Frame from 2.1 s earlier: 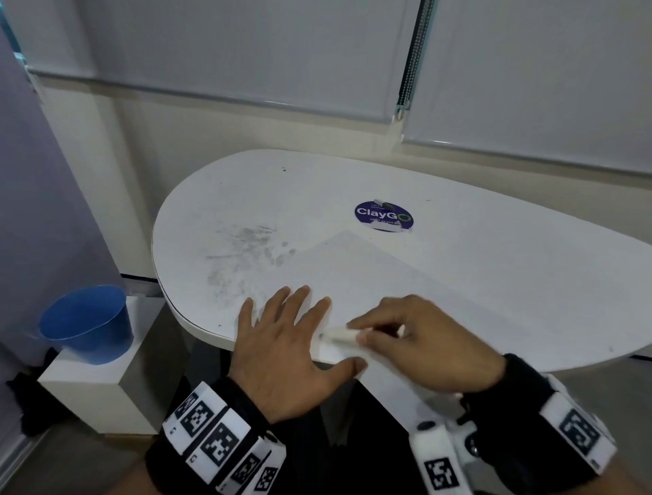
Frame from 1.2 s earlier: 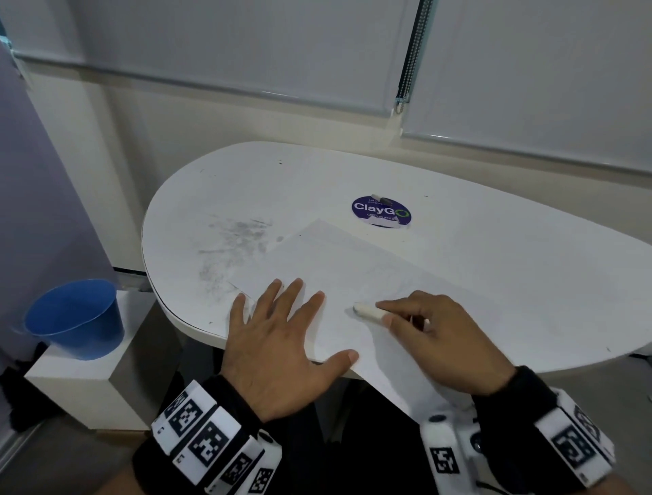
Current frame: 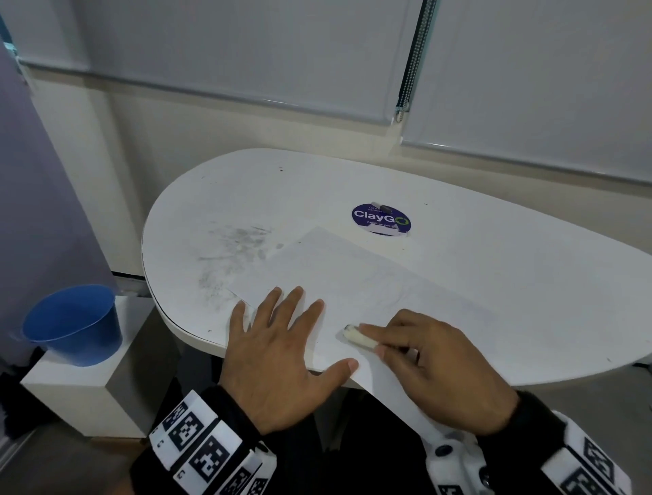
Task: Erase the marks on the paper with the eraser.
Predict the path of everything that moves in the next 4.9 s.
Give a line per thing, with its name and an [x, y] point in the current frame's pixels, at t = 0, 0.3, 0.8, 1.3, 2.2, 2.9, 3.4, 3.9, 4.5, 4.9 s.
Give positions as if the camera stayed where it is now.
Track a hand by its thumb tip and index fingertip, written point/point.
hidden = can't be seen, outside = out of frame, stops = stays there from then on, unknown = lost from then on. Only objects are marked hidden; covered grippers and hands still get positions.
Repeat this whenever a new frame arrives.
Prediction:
white stick eraser: [362, 338] [363, 340] [366, 333] [354, 356] [366, 319] [355, 339] [354, 336] [366, 325] [363, 329] [353, 342]
left hand: [353, 362]/[322, 293] [355, 361]/[322, 299] [354, 361]/[322, 300] [355, 362]/[322, 298] [342, 350]/[323, 302] [355, 358]/[315, 294] stops
right hand: [378, 346]/[351, 324] [374, 352]/[349, 328] [378, 339]/[357, 324] [365, 359]/[343, 348] [380, 326]/[365, 317] [370, 340]/[349, 328] [368, 342]/[346, 333] [375, 328]/[359, 321] [373, 334]/[360, 331] [365, 345]/[342, 336]

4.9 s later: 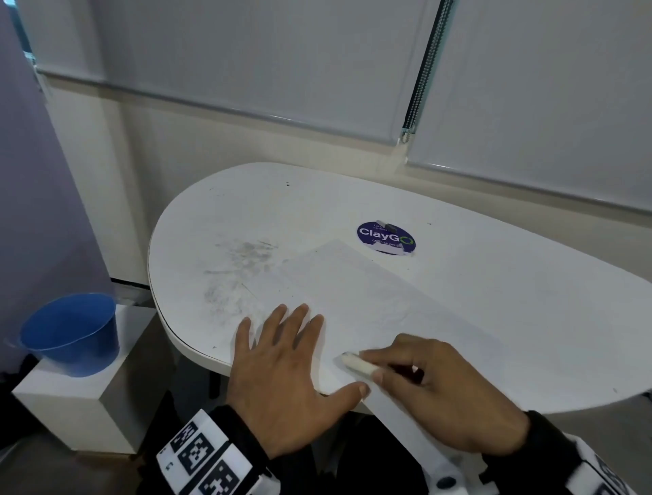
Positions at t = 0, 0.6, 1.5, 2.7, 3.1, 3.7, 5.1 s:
white stick eraser: [361, 364] [349, 362] [384, 352] [391, 268] [342, 290] [379, 312] [336, 302]
white sheet of paper: [373, 336] [374, 335] [375, 337] [381, 350] [363, 337] [365, 339] [359, 338]
left hand: [367, 383]/[322, 310] [367, 380]/[322, 313] [353, 365]/[329, 331] [347, 355]/[318, 311] [331, 344]/[301, 293] [329, 349]/[324, 312] [345, 364]/[324, 324]
right hand: [373, 368]/[350, 358] [360, 368]/[341, 361] [397, 361]/[384, 341] [406, 273]/[396, 267] [353, 285]/[347, 281] [384, 308]/[373, 311] [338, 297]/[336, 309]

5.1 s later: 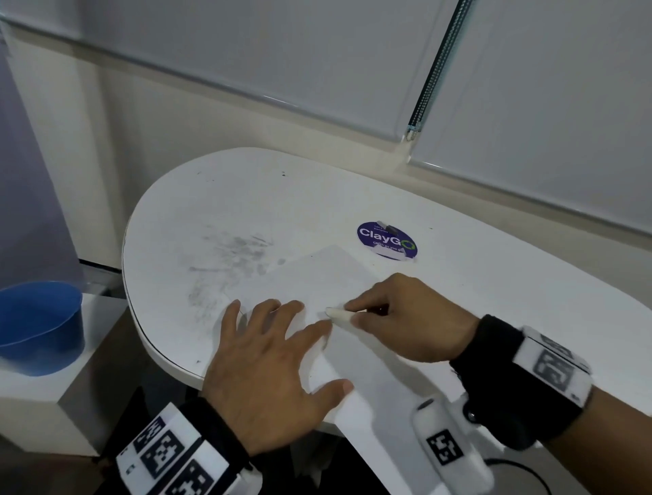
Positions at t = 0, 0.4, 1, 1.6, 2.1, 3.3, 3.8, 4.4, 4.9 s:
white stick eraser: [341, 315] [362, 297] [392, 331] [372, 343] [400, 327] [374, 327] [370, 346] [391, 306] [378, 329]
white sheet of paper: [363, 355] [361, 354] [363, 355] [363, 356] [355, 375] [345, 371] stops
left hand: [347, 386]/[323, 336] [346, 386]/[321, 338] [357, 391]/[333, 333] [362, 393]/[337, 341] [354, 376]/[343, 326] [356, 387]/[330, 344] [356, 384]/[331, 341] stops
right hand: [345, 311]/[339, 321] [359, 293]/[356, 301] [396, 324]/[392, 328] [382, 340]/[365, 338] [404, 323]/[396, 326] [378, 318]/[371, 323] [378, 347]/[367, 353] [396, 303]/[386, 310] [379, 323]/[370, 329]

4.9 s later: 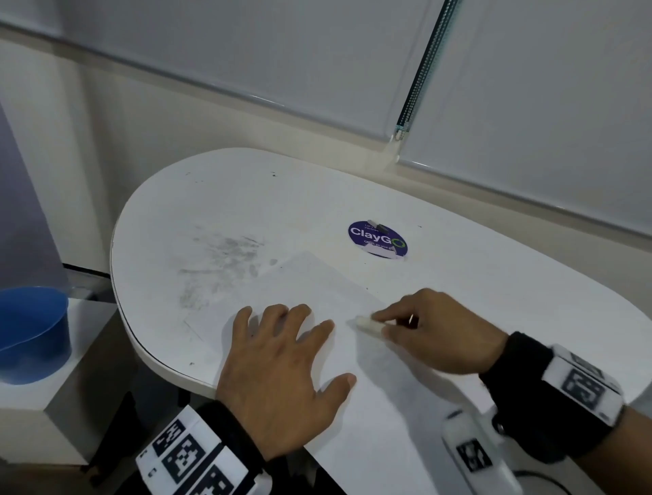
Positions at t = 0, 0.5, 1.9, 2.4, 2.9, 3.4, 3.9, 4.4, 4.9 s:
white stick eraser: [371, 326] [372, 317] [385, 320] [385, 317] [380, 320] [366, 360] [384, 332] [373, 346] [370, 349]
white sheet of paper: [334, 367] [334, 366] [333, 366] [343, 356] [344, 356] [342, 355] stops
left hand: [348, 379]/[323, 336] [348, 379]/[324, 336] [346, 377]/[322, 336] [348, 377]/[321, 341] [354, 389]/[321, 343] [356, 389]/[324, 331] [350, 384]/[334, 315] [360, 386]/[335, 318] [360, 390]/[338, 316]
right hand: [371, 320]/[363, 326] [375, 310]/[364, 314] [388, 316]/[382, 323] [388, 310]/[382, 310] [383, 317]/[375, 318] [375, 362]/[371, 360] [383, 326]/[369, 318] [382, 348]/[359, 331] [380, 348]/[365, 339]

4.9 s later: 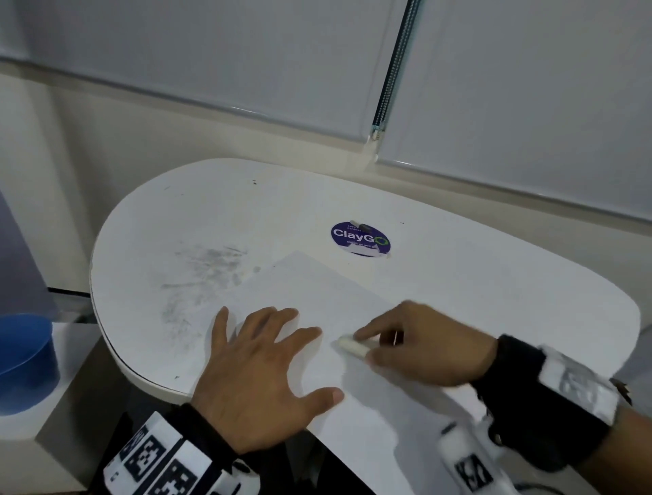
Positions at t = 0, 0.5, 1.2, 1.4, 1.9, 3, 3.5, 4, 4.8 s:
white stick eraser: [354, 348] [384, 322] [384, 326] [361, 359] [382, 317] [357, 363] [377, 334] [364, 341] [364, 340]
white sheet of paper: [326, 361] [326, 362] [326, 362] [327, 361] [327, 363] [327, 385] [321, 380] [315, 374] [305, 377]
left hand: [344, 389]/[322, 318] [345, 393]/[322, 319] [344, 393]/[321, 318] [344, 393]/[321, 318] [346, 392]/[321, 319] [344, 381]/[313, 340] [344, 382]/[317, 343] [337, 382]/[302, 348] [308, 373]/[305, 311]
right hand: [363, 345]/[349, 339] [388, 320]/[373, 315] [387, 322]/[374, 324] [371, 360]/[346, 350] [384, 313]/[374, 316] [372, 365]/[350, 354] [372, 330]/[365, 334] [372, 343]/[359, 335] [374, 344]/[357, 337]

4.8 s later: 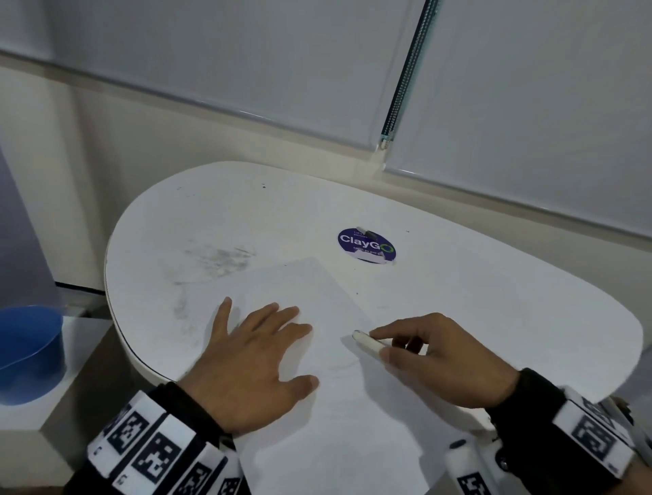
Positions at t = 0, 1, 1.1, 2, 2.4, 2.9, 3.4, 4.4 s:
white stick eraser: [371, 344] [369, 344] [362, 340] [374, 363] [375, 362] [387, 382] [406, 360] [415, 360]
white sheet of paper: [311, 378] [293, 363] [294, 363] [317, 374] [333, 375] [341, 381] [339, 380] [343, 385]
left hand: [315, 373]/[312, 313] [335, 375]/[299, 308] [328, 383]/[302, 316] [352, 414]/[326, 319] [359, 413]/[330, 357] [341, 411]/[315, 367] [343, 413]/[317, 364] [347, 417]/[321, 369]
right hand: [380, 347]/[363, 341] [375, 341]/[364, 341] [366, 335]/[358, 337] [382, 367]/[365, 362] [386, 371]/[370, 351] [403, 390]/[378, 375] [415, 360]/[406, 364] [421, 361]/[414, 370]

